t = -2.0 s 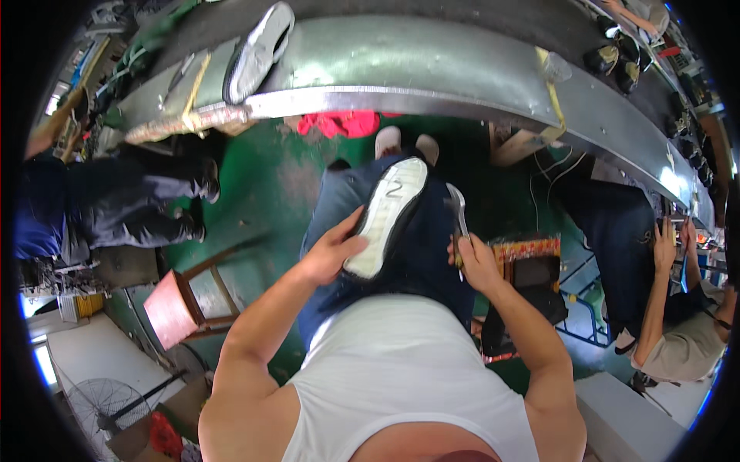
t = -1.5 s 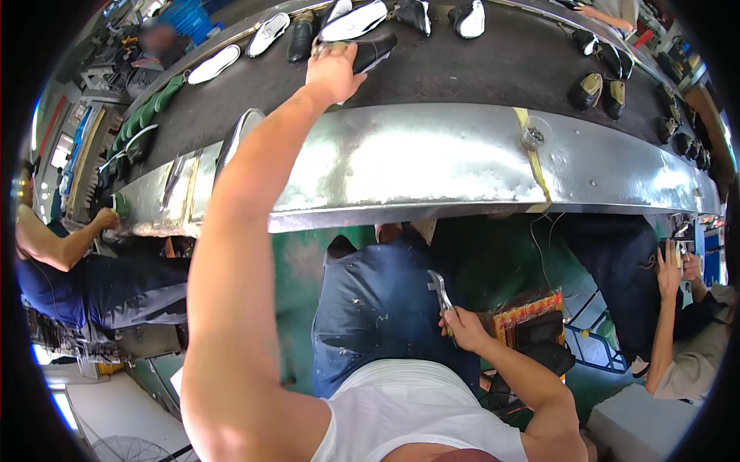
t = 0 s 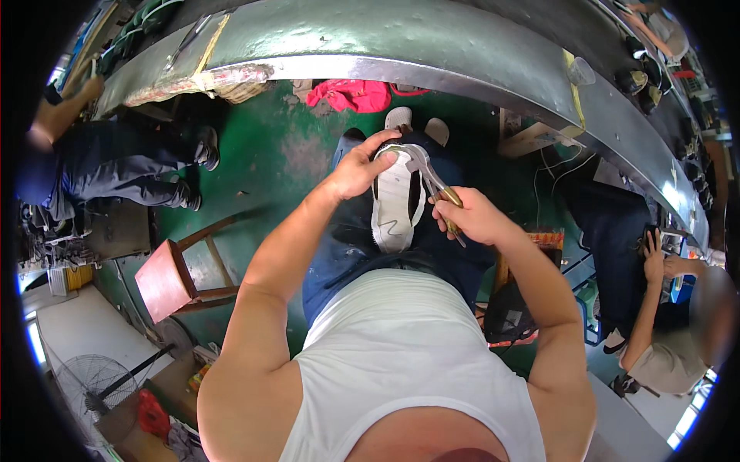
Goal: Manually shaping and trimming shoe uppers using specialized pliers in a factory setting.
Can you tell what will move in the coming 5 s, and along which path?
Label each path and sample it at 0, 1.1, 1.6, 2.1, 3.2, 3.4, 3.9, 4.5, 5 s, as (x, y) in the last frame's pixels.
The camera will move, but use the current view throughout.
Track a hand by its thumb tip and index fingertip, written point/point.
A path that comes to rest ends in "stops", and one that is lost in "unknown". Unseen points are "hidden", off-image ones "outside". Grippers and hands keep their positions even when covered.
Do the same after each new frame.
metal lasting pliers: (436, 187) (477, 172) (448, 156) (448, 168) (434, 219) (430, 223) (444, 196) (445, 181) (472, 205)
black shoe, white sole marked 2: (397, 196) (414, 203) (431, 211) (412, 193) (430, 201) (428, 200) (430, 196) stops
left hand: (394, 155)/(398, 135) (426, 175)/(435, 148) (435, 212)/(437, 163) (389, 200)/(403, 170) (404, 234)/(408, 189) (398, 187)/(413, 189) (407, 192)/(406, 172) (417, 212)/(417, 177) (393, 230)/(398, 180)
right hand: (437, 205)/(437, 213) (468, 196)/(466, 189) (445, 210)/(452, 164) (424, 203)/(445, 180) (454, 237)/(458, 226) (448, 250)/(448, 235) (459, 221)/(461, 200) (451, 198)/(461, 197) (473, 219)/(464, 226)

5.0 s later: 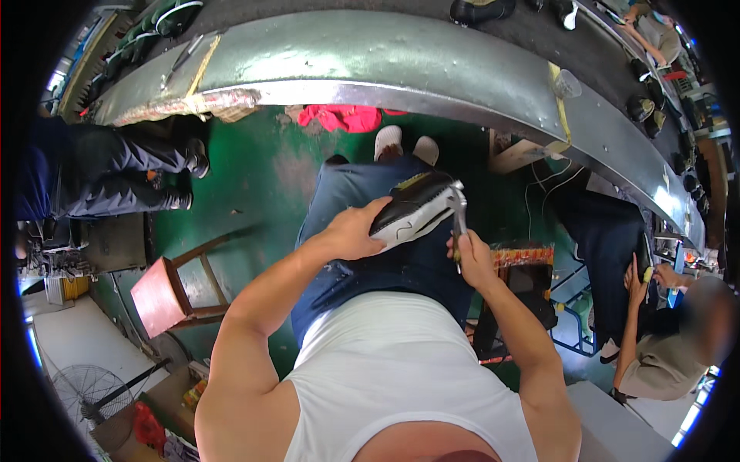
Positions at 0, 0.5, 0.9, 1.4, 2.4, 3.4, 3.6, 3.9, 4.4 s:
metal lasting pliers: (459, 219) (451, 202) (466, 206) (460, 212) (428, 215) (418, 219) (416, 222) (437, 228) (434, 196)
black shoe, white sole marked 2: (413, 209) (402, 201) (411, 200) (397, 218) (408, 216) (400, 218) (401, 218) (406, 221) (406, 222)
left hand: (380, 247)/(384, 197) (377, 225)/(376, 194) (371, 238)/(378, 189) (411, 210)/(411, 190) (397, 203)/(387, 208) (392, 190)/(391, 189) (400, 192)/(403, 192) (416, 195)/(411, 195) (423, 206)/(410, 199)
right hand: (461, 234)/(452, 241) (455, 211)/(445, 222) (467, 215)/(452, 222) (456, 236)/(457, 238) (438, 236)/(442, 232) (421, 242)/(428, 248) (412, 241)/(412, 253) (443, 243)/(434, 251) (441, 212)/(449, 220)

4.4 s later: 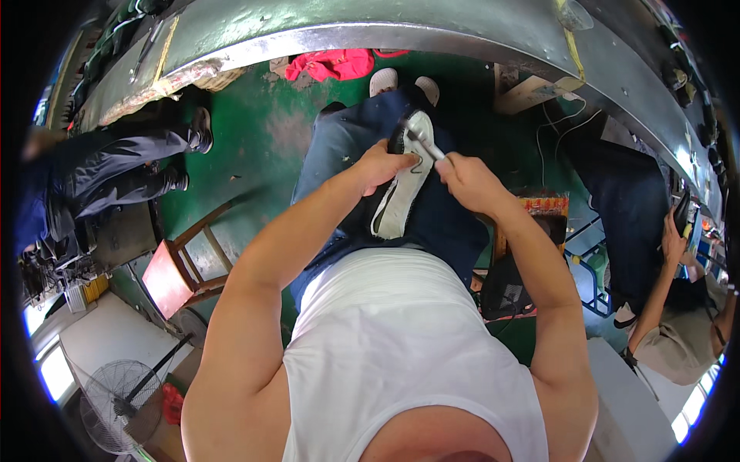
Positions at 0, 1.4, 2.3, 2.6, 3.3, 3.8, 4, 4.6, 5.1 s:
metal lasting pliers: (429, 147) (429, 221) (428, 149) (499, 128) (618, 65) (612, 63) (614, 66) (617, 75) (615, 75)
black shoe, white sole marked 2: (402, 176) (408, 172) (409, 172) (391, 170) (444, 20) outside outside stops
left hand: (417, 158)/(405, 150) (408, 179)/(385, 143) (398, 202)/(378, 159) (395, 139)/(387, 138) outside/(445, 19) outside outside outside outside
right hand: (436, 164)/(448, 172) (440, 243)/(443, 250) (437, 163)/(450, 168) (503, 151)/(498, 161) (615, 73)/(627, 78) (612, 73)/(624, 78) (614, 77)/(627, 82) (616, 86)/(629, 89) (614, 86)/(627, 87)

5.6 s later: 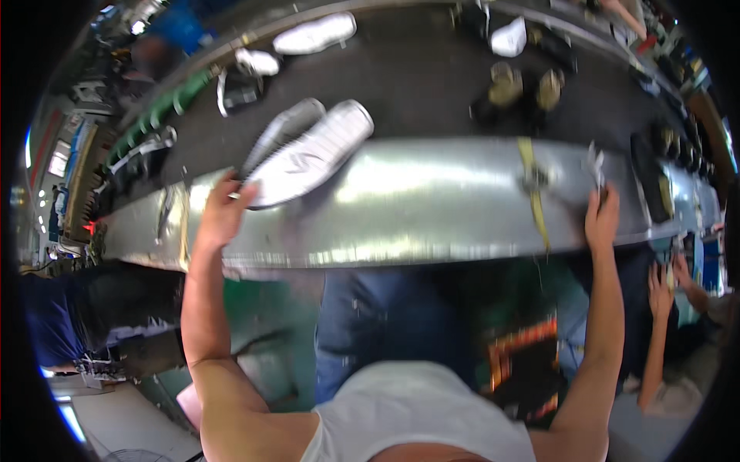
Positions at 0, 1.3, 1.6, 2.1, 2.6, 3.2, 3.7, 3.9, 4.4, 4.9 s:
metal lasting pliers: (598, 173) (539, 337) (505, 368) (490, 340) (490, 336) (437, 364) (413, 346) (413, 341) (422, 388) (427, 347)
black shoe, white sole marked 5: (310, 156) (263, 267) (263, 267) (271, 249) (418, 359) (389, 382) (376, 382) (382, 374) (372, 391) (388, 396)
black shoe, white sole: (281, 134) (234, 256) stops
left hand: (251, 187)/(245, 186) (281, 384)/(281, 378) (284, 310)/(253, 287) (280, 233)/(262, 229) (431, 369)/(420, 325) (389, 336)/(383, 306) (371, 339)/(376, 308) (380, 335)/(386, 302) (373, 353)/(356, 311) (396, 382)/(376, 330)
right hand: (594, 192)/(608, 183) (534, 362)/(541, 352) (510, 382)/(517, 367) (483, 359)/(489, 350) (478, 354)/(483, 341) (443, 391)/(435, 379) (418, 366)/(417, 357) (415, 361)/(416, 347) (432, 403)/(424, 391) (409, 393)/(432, 347)

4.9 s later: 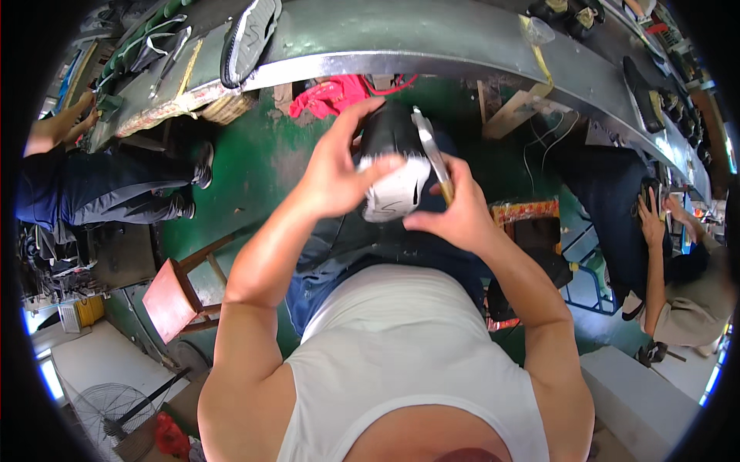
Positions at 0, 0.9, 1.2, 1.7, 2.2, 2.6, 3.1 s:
metal lasting pliers: (434, 154) (457, 165) (455, 213) (425, 221) (445, 195) (467, 197) (440, 183)
black shoe, white sole marked 5: (393, 164) (416, 190) (416, 186) (424, 185) (425, 185) (421, 183) (426, 188)
left hand: (400, 167)/(381, 107) (398, 185)/(402, 166) (394, 223)/(399, 177) (388, 185)/(396, 180) (408, 201)/(406, 173) (408, 204)/(420, 177) (405, 217)/(405, 181)
right hand: (409, 218)/(437, 160) (447, 196)/(457, 178) (469, 241)/(463, 216) (442, 238)/(448, 230) (471, 215)/(465, 192) (471, 224)/(469, 220) (449, 201)/(459, 199)

